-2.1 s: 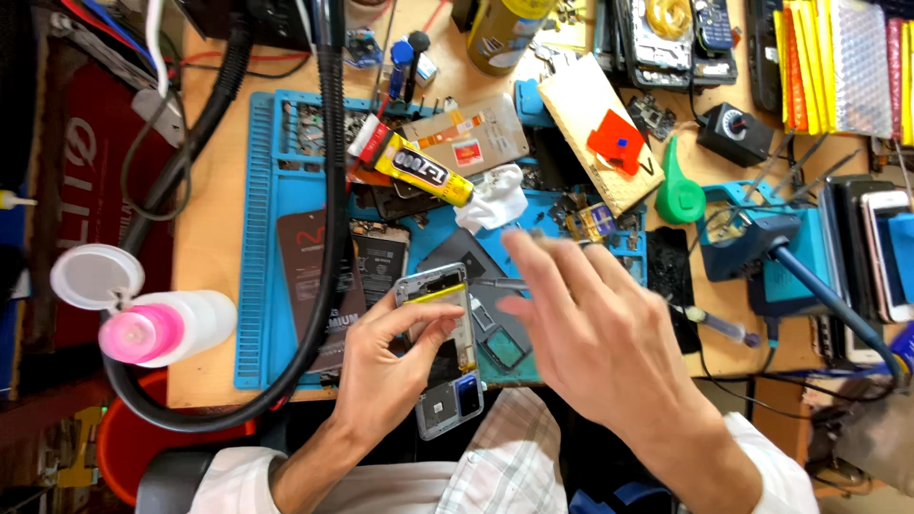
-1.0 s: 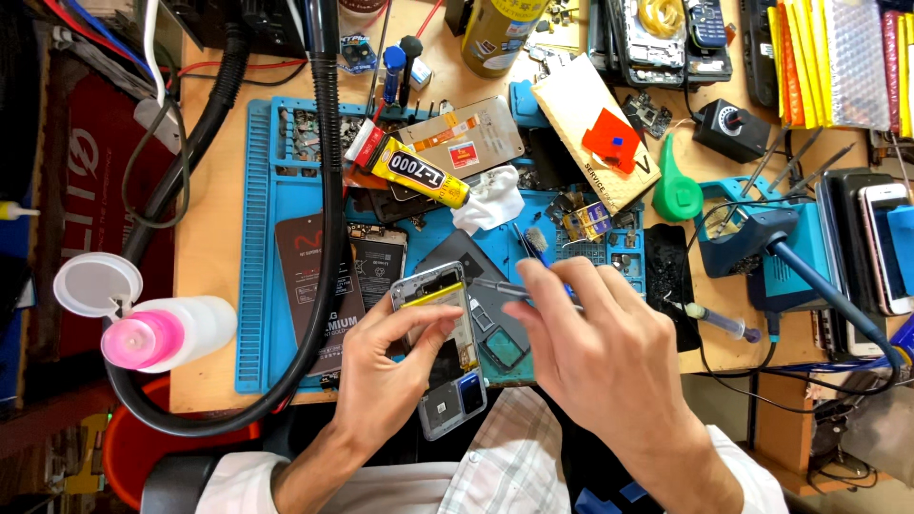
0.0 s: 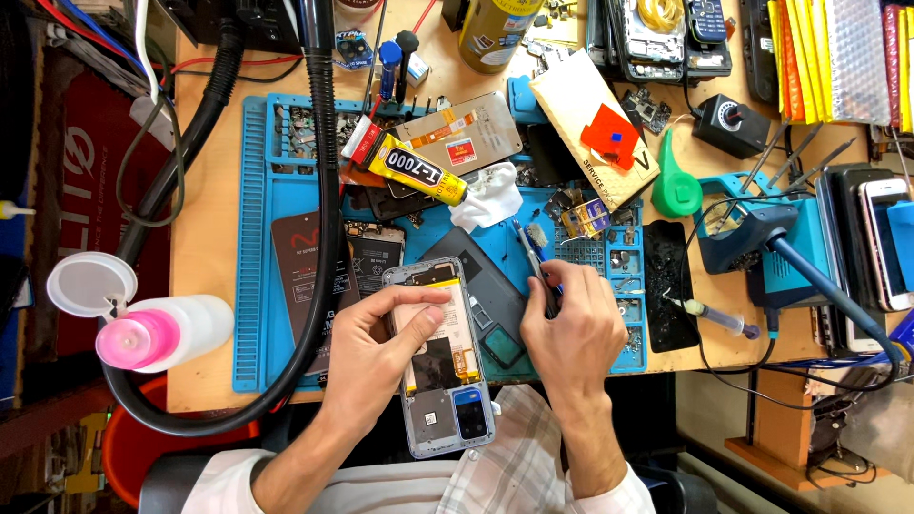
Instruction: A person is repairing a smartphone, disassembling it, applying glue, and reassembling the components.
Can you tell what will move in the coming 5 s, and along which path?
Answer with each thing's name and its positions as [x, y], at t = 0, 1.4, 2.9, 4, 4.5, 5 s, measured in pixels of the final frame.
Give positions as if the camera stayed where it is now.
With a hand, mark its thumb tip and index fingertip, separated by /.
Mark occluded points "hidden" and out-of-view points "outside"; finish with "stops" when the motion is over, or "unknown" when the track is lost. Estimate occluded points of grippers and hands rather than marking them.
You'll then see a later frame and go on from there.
smartphone with exposed back: [438, 357] [477, 293] [472, 295] [419, 304] [413, 303] [385, 332]
left hand: [442, 313]/[447, 301] [449, 319]/[462, 293] [436, 311]/[449, 288] [441, 324]/[400, 259] [415, 339]/[402, 250] [304, 279]/[421, 246]
right hand: [537, 279]/[545, 271] [489, 311]/[493, 298] [467, 354]/[487, 284] [455, 367]/[445, 316] [445, 380]/[438, 328] [481, 310]/[486, 299]

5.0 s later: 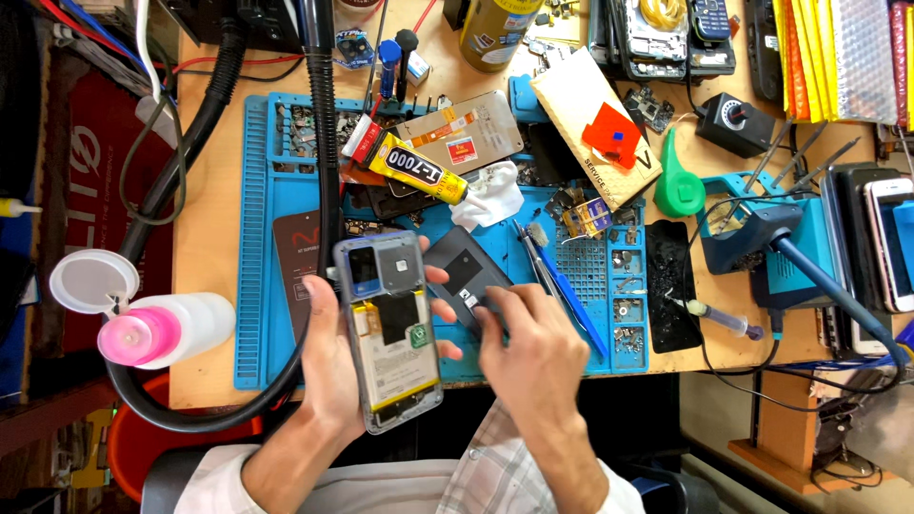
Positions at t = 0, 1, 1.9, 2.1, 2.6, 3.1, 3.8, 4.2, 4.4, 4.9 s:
smartphone with exposed back: [388, 330] [420, 376] [388, 267] [384, 269] [395, 276] [406, 284] [396, 281] [398, 291] [459, 408] [410, 355]
left hand: [308, 277]/[425, 245] [422, 301]/[434, 321] [411, 305]/[380, 249] [399, 299]/[368, 247] [411, 311]/[383, 257] [426, 317]/[394, 256] [419, 314]/[380, 252] [429, 332]/[397, 277] [439, 355]/[419, 270] [328, 280]/[437, 247]
right hand: [484, 309]/[489, 298] [547, 315]/[542, 319] [463, 319]/[460, 319] [514, 297]/[510, 299] [478, 305]/[487, 297] [488, 321]/[482, 318] [478, 319]/[490, 309] [479, 334]/[490, 317] [562, 372]/[537, 366] [493, 215]/[493, 181]

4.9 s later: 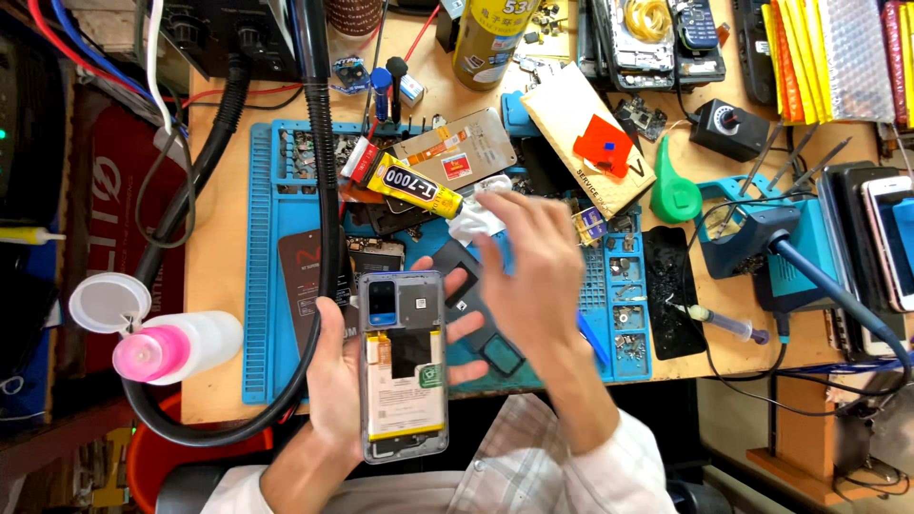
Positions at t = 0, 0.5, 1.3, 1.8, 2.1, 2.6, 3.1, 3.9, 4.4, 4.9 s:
smartphone with exposed back: [403, 366] [388, 363] [379, 370] [385, 372] [395, 379] [417, 345] stops
yellow T-7000 glue tube: [403, 180] [414, 215] [435, 316] [444, 326] [455, 297] [617, 311] [545, 318] [507, 317] [501, 319] [492, 319]
small white glue cap: hidden hidden [501, 329] [520, 295] stops
left hand: [322, 296]/[427, 261] [293, 307]/[420, 271] [305, 314]/[416, 276] [296, 299]/[431, 281] [303, 307]/[448, 300] [345, 287]/[436, 256] [365, 289]/[448, 264] [366, 303]/[444, 269] stops
right hand: [481, 228]/[479, 196] [456, 249]/[466, 216] [504, 335]/[507, 325] [509, 297]/[504, 284] [477, 324]/[459, 323] [647, 304]/[592, 279] [558, 317]/[550, 294] [524, 318]/[518, 294] [520, 320]/[513, 298] [513, 322]/[506, 299]

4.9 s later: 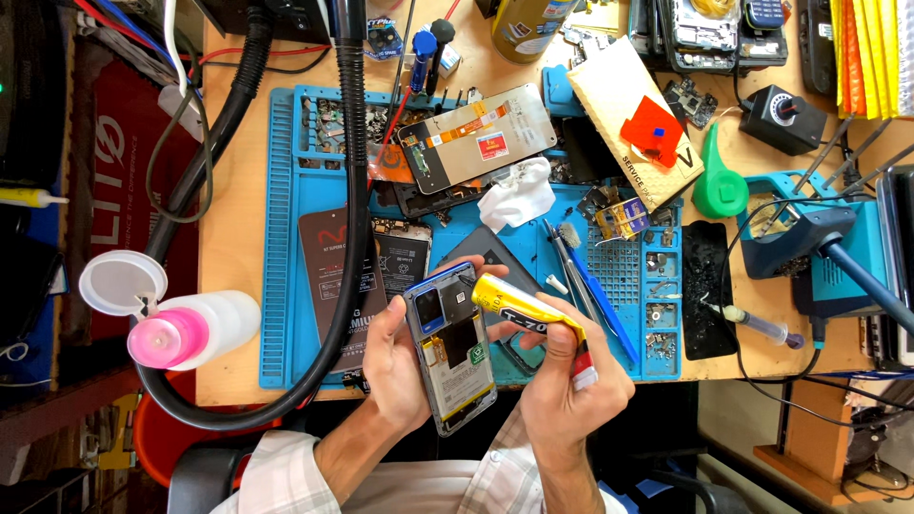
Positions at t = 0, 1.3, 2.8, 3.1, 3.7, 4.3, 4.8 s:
yellow T-7000 glue tube: [536, 317] [507, 327] [497, 341] [495, 348] [499, 362] [503, 374] [502, 382]
right hand: [561, 324]/[549, 296] [534, 339]/[519, 309] [524, 351]/[514, 324] [526, 360]/[512, 334] [525, 372]/[513, 344] [529, 386]/[518, 357] [527, 394]/[514, 365]

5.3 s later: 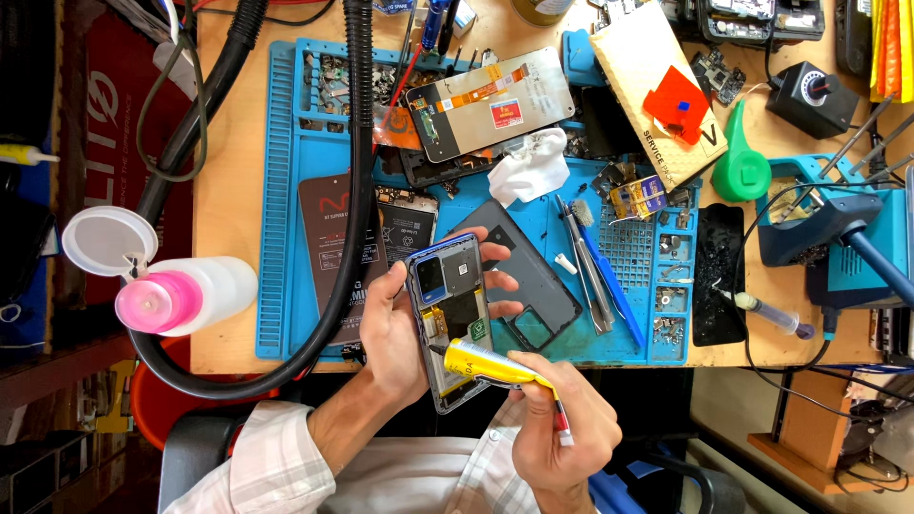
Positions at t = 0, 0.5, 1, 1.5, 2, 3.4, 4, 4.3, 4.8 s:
smartphone with exposed back: [451, 323] [448, 316] [446, 309] [470, 232] [495, 235] [479, 230] [482, 228] stops
yellow T-7000 glue tube: [507, 371] [508, 378] [584, 376] [622, 291] [666, 238] [583, 316] [576, 314] [576, 311] [593, 306]
left hand: [405, 266]/[484, 234] [395, 257]/[477, 225] [374, 245]/[459, 206] [329, 207]/[460, 125] [372, 209]/[510, 175] [410, 224]/[490, 175] [414, 220]/[492, 175] [415, 217]/[494, 173] [421, 217]/[499, 172]
right hand: [536, 388]/[518, 357] [536, 392]/[517, 364] [605, 375]/[581, 352] [637, 293]/[613, 266] [678, 249]/[685, 255] [608, 334]/[600, 306] [600, 330]/[591, 304] [600, 328]/[591, 302] [617, 320]/[611, 298]

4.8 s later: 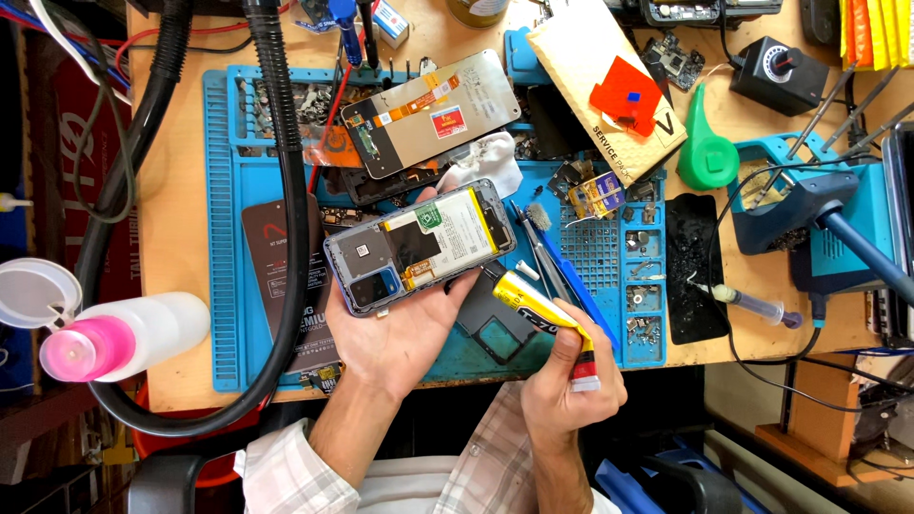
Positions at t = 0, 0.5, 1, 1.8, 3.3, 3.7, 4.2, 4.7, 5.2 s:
smartphone with exposed back: [420, 247] [421, 248] [422, 248] [423, 248] [477, 331] [467, 315] [437, 257] [426, 234] [428, 232]
yellow T-7000 glue tube: [547, 317] [548, 318] [562, 314] [577, 311] [662, 253] [620, 302] [593, 319] [544, 390] [521, 383]
left hand: [346, 244]/[431, 188] [344, 251]/[432, 189] [348, 248]/[432, 192] [349, 250]/[432, 193] [385, 263]/[523, 284] [333, 274]/[471, 216] [324, 235]/[443, 171] [311, 212]/[427, 152] [312, 211]/[428, 150]
right hand: [569, 331]/[568, 307] [572, 331]/[566, 307] [589, 323]/[586, 304] [606, 317]/[600, 299] [676, 261]/[642, 243] [633, 318]/[607, 281] [618, 341]/[609, 312] [556, 393]/[550, 362] [533, 387]/[529, 359]

